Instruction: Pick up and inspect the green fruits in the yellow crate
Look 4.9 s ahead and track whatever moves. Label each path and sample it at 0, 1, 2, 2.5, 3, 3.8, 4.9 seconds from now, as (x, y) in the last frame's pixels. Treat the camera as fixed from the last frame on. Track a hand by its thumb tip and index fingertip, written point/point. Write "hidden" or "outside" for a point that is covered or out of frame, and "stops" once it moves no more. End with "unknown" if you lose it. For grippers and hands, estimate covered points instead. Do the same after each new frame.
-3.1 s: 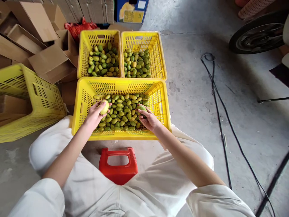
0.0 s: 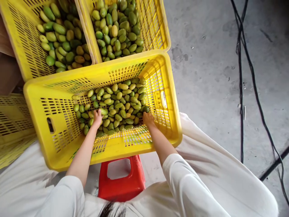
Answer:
large light green mango: (103, 112) (91, 136) (73, 152) (68, 159) (78, 154) (77, 151) (81, 147)
dark green mango: hidden hidden (139, 148) (132, 151) (124, 144) (133, 133) (132, 135)
left hand: (102, 107)/(100, 110) (83, 126)/(94, 130) (66, 140)/(82, 141) (79, 161)/(77, 147) (67, 142)/(82, 145) (74, 135)/(80, 144) (73, 144)/(78, 139)
right hand: (145, 116)/(142, 115) (132, 123)/(131, 114) (129, 137)/(132, 132) (121, 160)/(126, 138) (127, 142)/(120, 130) (130, 131)/(129, 122) (135, 131)/(130, 121)

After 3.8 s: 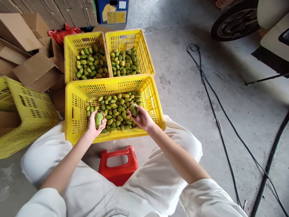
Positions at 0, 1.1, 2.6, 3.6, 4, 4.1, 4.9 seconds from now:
large light green mango: (99, 119) (104, 114) (96, 121) (97, 117) stops
left hand: (99, 109)/(102, 115) (101, 110)/(103, 110) (100, 110)/(99, 111) (102, 115)/(100, 109) (96, 109)/(101, 112) (97, 110)/(102, 111) (102, 108)/(100, 112)

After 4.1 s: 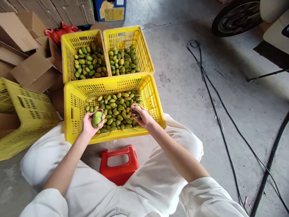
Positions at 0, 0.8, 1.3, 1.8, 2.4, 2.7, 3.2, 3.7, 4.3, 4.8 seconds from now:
large light green mango: (97, 119) (96, 119) (99, 114) (96, 117) (96, 117) (102, 116) (100, 119) (103, 115) (96, 119) (99, 118)
dark green mango: (137, 112) (134, 111) (133, 112) (135, 110) (138, 110) (133, 110) (139, 109) (130, 107) (134, 110) (136, 112)
left hand: (96, 110)/(101, 111) (101, 109)/(99, 112) (96, 109)/(98, 109) (98, 108)/(99, 111) (102, 113)/(97, 111) (101, 109)/(102, 109) (106, 116)/(103, 114) (101, 110)/(103, 109) (100, 109)/(98, 110) (103, 112)/(100, 113)
right hand: (131, 107)/(134, 106) (129, 108)/(129, 106) (131, 106)/(132, 107) (136, 103)/(133, 105) (134, 105)/(136, 103) (133, 106)/(133, 104) (133, 105)/(136, 102) (131, 106)/(133, 104) stops

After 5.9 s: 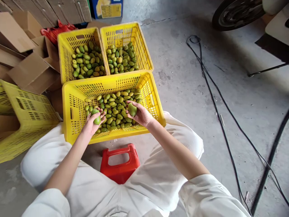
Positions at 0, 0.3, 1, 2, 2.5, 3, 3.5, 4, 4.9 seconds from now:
large light green mango: (96, 116) (98, 118) (98, 117) (97, 118) (96, 120) (103, 116) (96, 119) (100, 114) (97, 121)
dark green mango: (132, 109) (131, 111) (129, 110) (133, 113) (126, 112) (129, 113) (132, 116) (128, 110) (130, 113)
left hand: (101, 113)/(98, 110) (100, 110)/(100, 110) (103, 114)/(99, 111) (104, 116)/(100, 114) (102, 110)/(97, 116) (102, 111)/(103, 111) (99, 111)/(95, 111) (97, 108)/(99, 109) (95, 106)/(99, 117)

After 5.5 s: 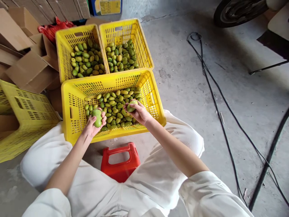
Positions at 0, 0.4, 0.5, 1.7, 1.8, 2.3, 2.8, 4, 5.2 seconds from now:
large light green mango: (97, 118) (96, 117) (96, 117) (97, 116) (97, 115) (95, 117) (97, 117) (95, 114) (101, 114)
dark green mango: (131, 107) (135, 109) (135, 109) (133, 109) (132, 109) (134, 110) (131, 110) (140, 107) (134, 108)
left hand: (100, 116)/(99, 111) (96, 105)/(98, 111) (95, 104)/(98, 112) (96, 106)/(100, 111) (94, 106)/(100, 109) (100, 114)/(96, 110) (94, 105)/(99, 110) (92, 103)/(97, 109) (99, 110)/(99, 109)
right hand: (130, 104)/(133, 101) (129, 107)/(133, 103) (129, 106)/(133, 104) (131, 101)/(132, 104) (130, 103)/(132, 103) (129, 103)/(129, 102) (126, 111)/(129, 106) (140, 93)/(135, 99) (131, 100)/(133, 101)

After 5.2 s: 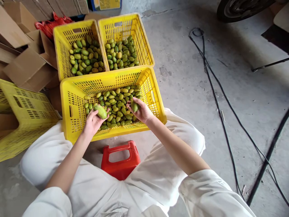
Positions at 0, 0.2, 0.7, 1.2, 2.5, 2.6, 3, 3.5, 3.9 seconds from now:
large light green mango: (101, 112) (95, 119) (95, 119) (104, 116) (94, 113) (93, 113) (98, 114) (98, 116) (99, 118)
left hand: (98, 109)/(98, 108) (99, 111)/(95, 111) (94, 106)/(99, 113) (104, 112)/(105, 110) (100, 110)/(96, 108) (101, 111)/(96, 108) (98, 106)/(100, 108) (102, 113)/(99, 108) (100, 109)/(103, 111)
right hand: (131, 98)/(133, 99) (129, 104)/(133, 102) (134, 95)/(132, 103) (133, 100)/(136, 98) (130, 100)/(131, 98) (130, 102)/(133, 99) (133, 96)/(132, 97) (132, 97)/(135, 98) (131, 100)/(130, 98)

